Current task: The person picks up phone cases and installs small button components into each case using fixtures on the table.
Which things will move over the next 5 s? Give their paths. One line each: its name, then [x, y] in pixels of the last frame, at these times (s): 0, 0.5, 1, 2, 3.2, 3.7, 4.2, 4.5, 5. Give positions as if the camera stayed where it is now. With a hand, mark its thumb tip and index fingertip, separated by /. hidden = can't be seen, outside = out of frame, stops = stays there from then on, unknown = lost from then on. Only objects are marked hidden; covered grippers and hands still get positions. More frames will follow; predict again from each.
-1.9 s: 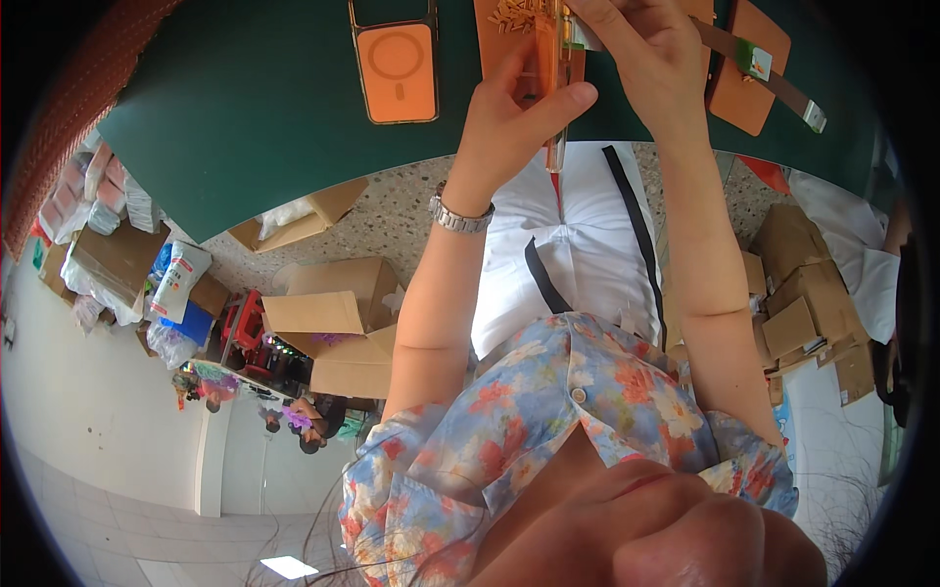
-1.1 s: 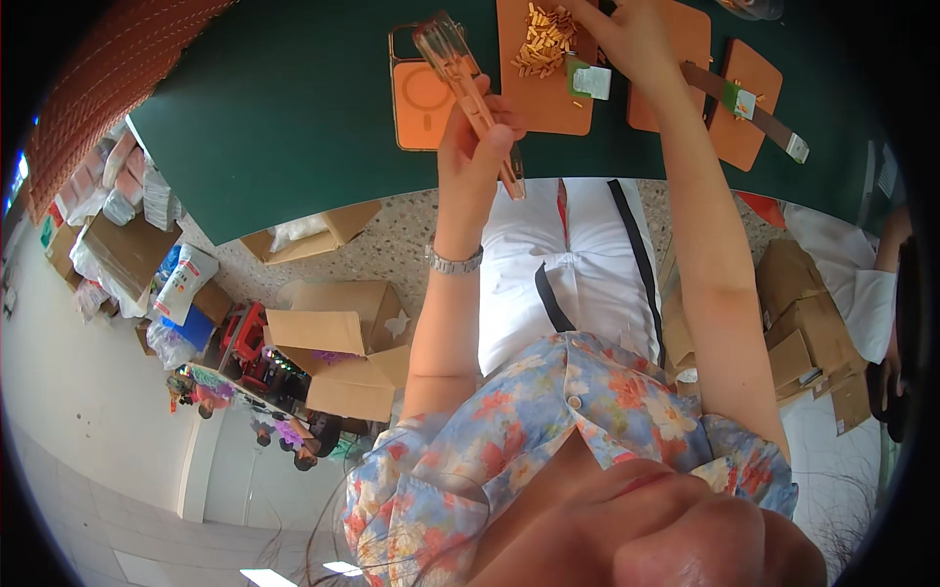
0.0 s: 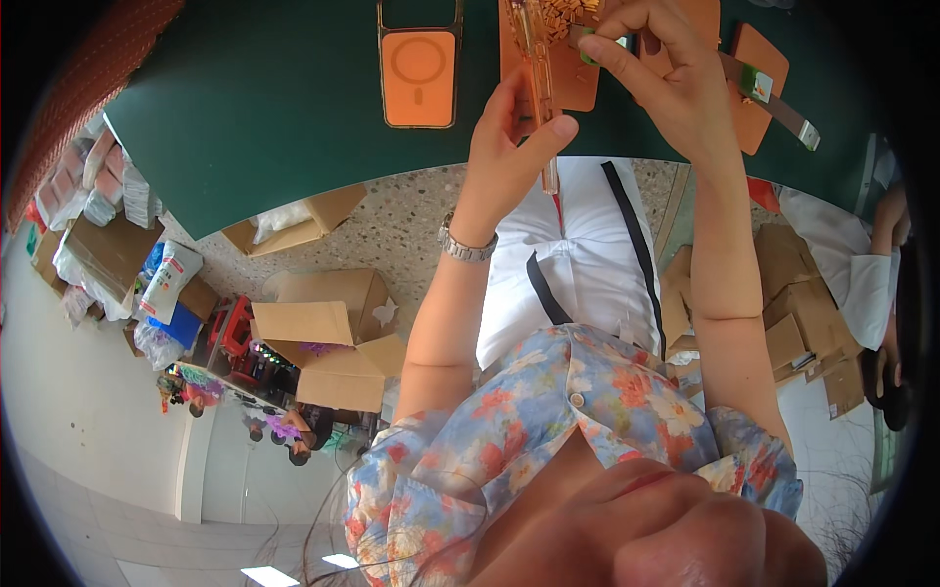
orange phone case with clear frame: [540, 85] [543, 77] [560, 78] [542, 47] [362, 40] [416, 41] stops
left hand: [571, 124]/[535, 69] [575, 108]/[536, 52] [590, 106]/[550, 54] [572, 73]/[561, 61] [417, 47]/[291, 43] unknown
right hand: [596, 46]/[615, 43] [585, 37]/[598, 29] [593, 22]/[601, 21] outside/[593, 10] [580, 24]/[581, 17] [545, 29]/[550, 25] [558, 27]/[561, 20] [541, 15]/[551, 8] [617, 19]/[610, 22]

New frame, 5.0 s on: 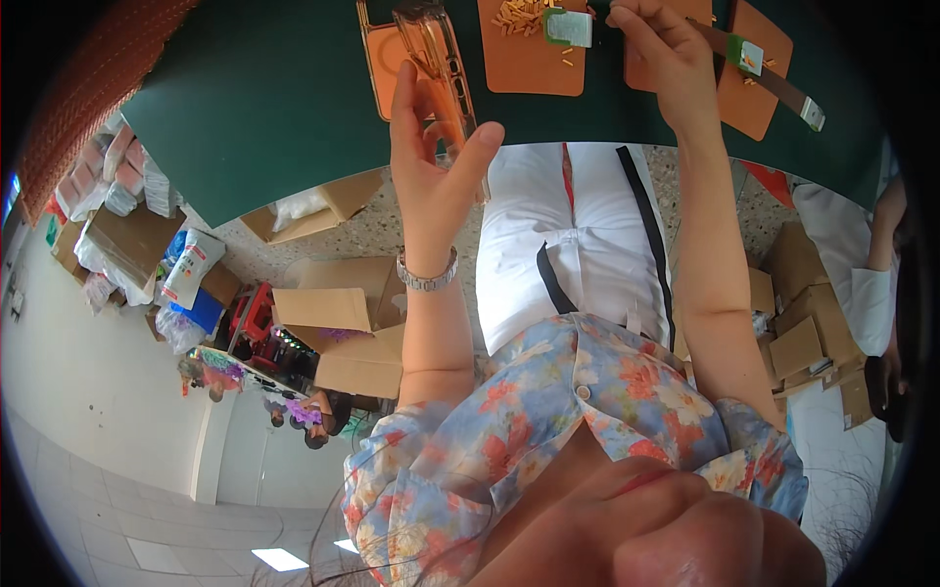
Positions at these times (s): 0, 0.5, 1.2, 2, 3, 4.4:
orange phone case with clear frame: [444, 91] [471, 102] [491, 85] [552, 64] [481, 53] [539, 69]
left hand: [492, 130]/[405, 72] [513, 133]/[437, 74] [527, 113]/[471, 58] [587, 92]/[555, 37] [507, 70]/[504, 37] [568, 97]/[539, 47]
right hand: [622, 15]/[615, 18] [663, 18]/[647, 13] [561, 15]/[577, 10] [569, 0]/outside outside [566, 19]/[585, 16]

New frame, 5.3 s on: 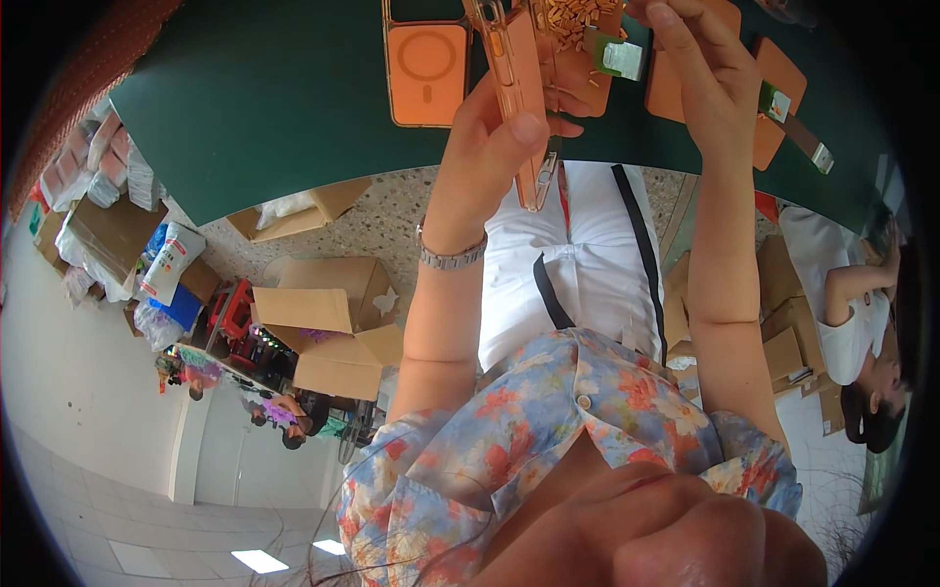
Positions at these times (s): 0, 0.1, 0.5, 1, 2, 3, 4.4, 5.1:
orange phone case with clear frame: [517, 88] [523, 87] [515, 83] [513, 88] [524, 94] [585, 82] [656, 129] [659, 113]
left hand: [543, 113]/[549, 49] [545, 114]/[550, 48] [523, 109]/[551, 48] [527, 111]/[548, 51] [547, 123]/[550, 56] [621, 104]/[593, 69] [684, 190]/[639, 105] [692, 159]/[640, 95]
right hand: [660, 12]/[647, 7] outside outside outside [628, 45]/[646, 46] [622, 21]/[621, 21] [763, 109]/[770, 94] [755, 98]/[758, 99]

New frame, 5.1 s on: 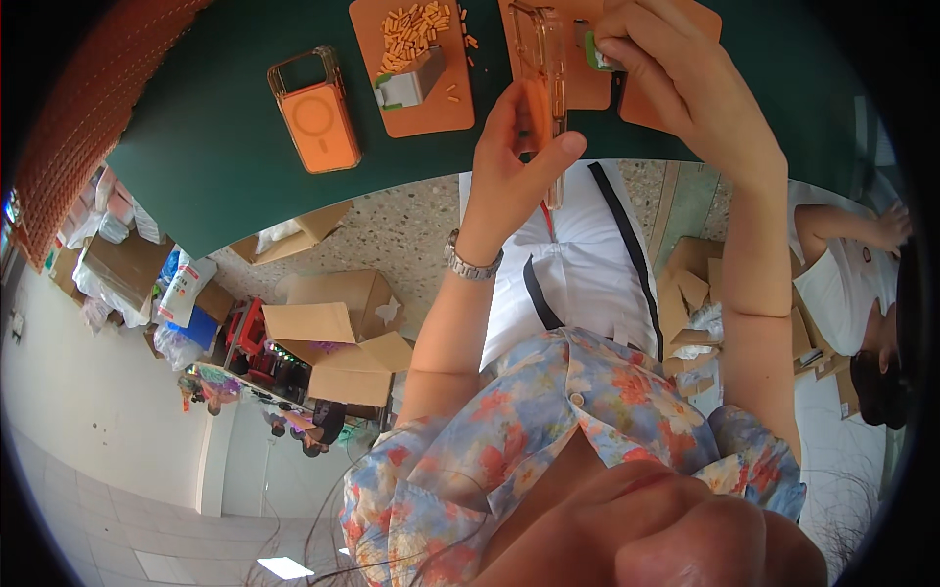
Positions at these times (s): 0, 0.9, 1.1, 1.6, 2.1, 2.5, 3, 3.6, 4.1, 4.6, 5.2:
orange phone case with clear frame: [546, 103] [587, 97] [588, 92] [535, 146] [614, 234] [631, 199] [622, 189] [614, 182] [624, 185] [651, 183] [672, 126]
small orange button: hidden hidden hidden hidden hidden hidden [681, 47] [727, 82] [720, 104] hidden hidden
left hand: [581, 142]/[534, 88] [620, 131]/[586, 93] [609, 123]/[595, 105] [535, 171]/[597, 125] [550, 200]/[645, 238] [636, 252]/[625, 174] [635, 227]/[620, 161] [628, 225]/[610, 159] [633, 230]/[619, 161] [659, 236]/[649, 164] [697, 169]/[675, 132]
right hand: [617, 53]/[624, 53] [601, 28]/[631, 33] [598, 24]/[650, 40] [687, 115]/[673, 65] [700, 173]/[645, 125] [685, 127]/[672, 106] [697, 52]/[708, 57] [738, 77]/[732, 84] [734, 100]/[732, 104] [722, 100]/[718, 90] [703, 46]/[688, 20]

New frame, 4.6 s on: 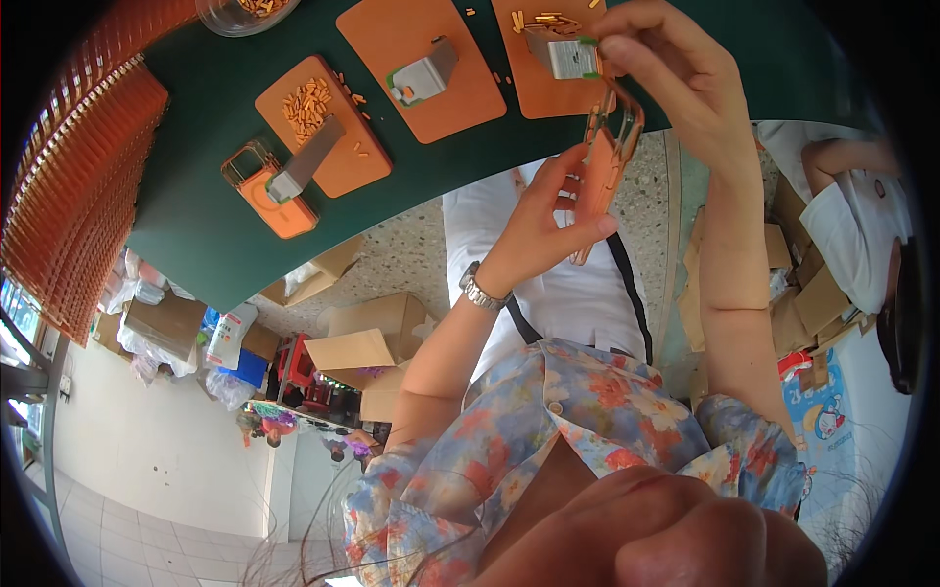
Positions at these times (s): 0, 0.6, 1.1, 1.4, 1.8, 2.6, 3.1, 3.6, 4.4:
orange phone case with clear frame: [605, 167] [596, 100] [593, 90] [618, 108] [527, 217] [279, 161] [266, 196] stops
small orange button: hidden hidden hidden hidden hidden hidden [607, 4] [607, 4] [656, 47]
left hand: [610, 226]/[590, 149] [624, 143]/[603, 106] [627, 150]/[599, 99] [616, 172]/[601, 131] [491, 222]/[500, 195] [318, 167]/[249, 179] [96, 181]/[19, 252] unknown
right hand: [614, 52]/[609, 42] outside [576, 6]/outside [627, 68]/[616, 32] [525, 164]/[517, 145] [500, 162]/[485, 150] [543, 150]/[529, 139] [635, 56]/[619, 45] [685, 32]/[683, 47]

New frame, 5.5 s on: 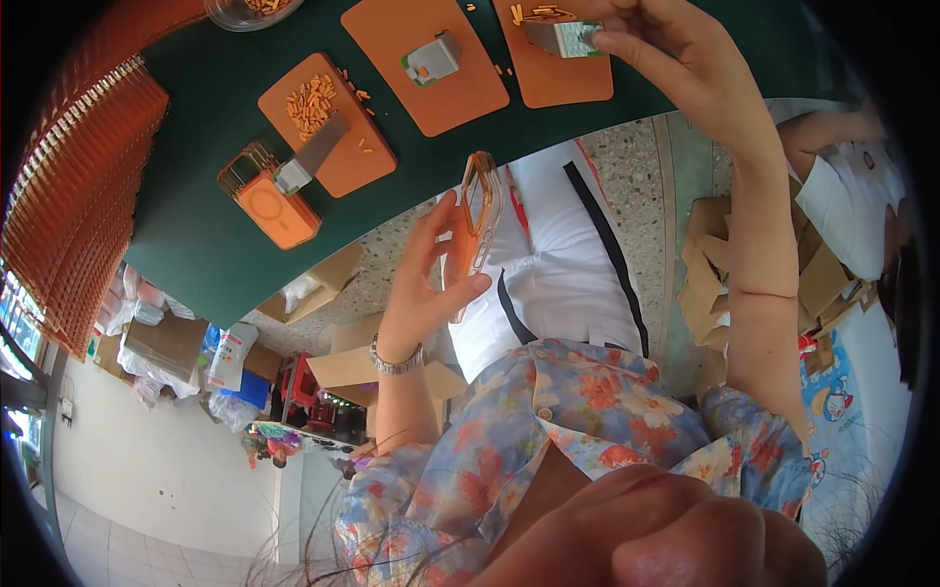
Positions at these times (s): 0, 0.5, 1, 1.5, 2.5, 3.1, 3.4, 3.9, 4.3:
orange phone case with clear frame: [470, 235] [515, 212] [619, 180] [595, 99] [619, 99] [521, 183] [482, 200] [456, 190] [465, 163]
left hand: [488, 284]/[450, 195] [514, 273]/[486, 183] [590, 193]/[644, 167] [638, 146]/[595, 93] [636, 157]/[626, 119] [562, 261]/[485, 151] [540, 268]/[448, 159] [482, 251]/[465, 146] [495, 208]/[459, 132]
right hand: [607, 39]/[606, 31] [598, 44]/[591, 31] [676, 77]/[630, 100] outside [643, 1]/[601, 22] [577, 99]/[465, 95] [562, 110]/[457, 70] [501, 69]/[469, 53] [486, 54]/[479, 44]

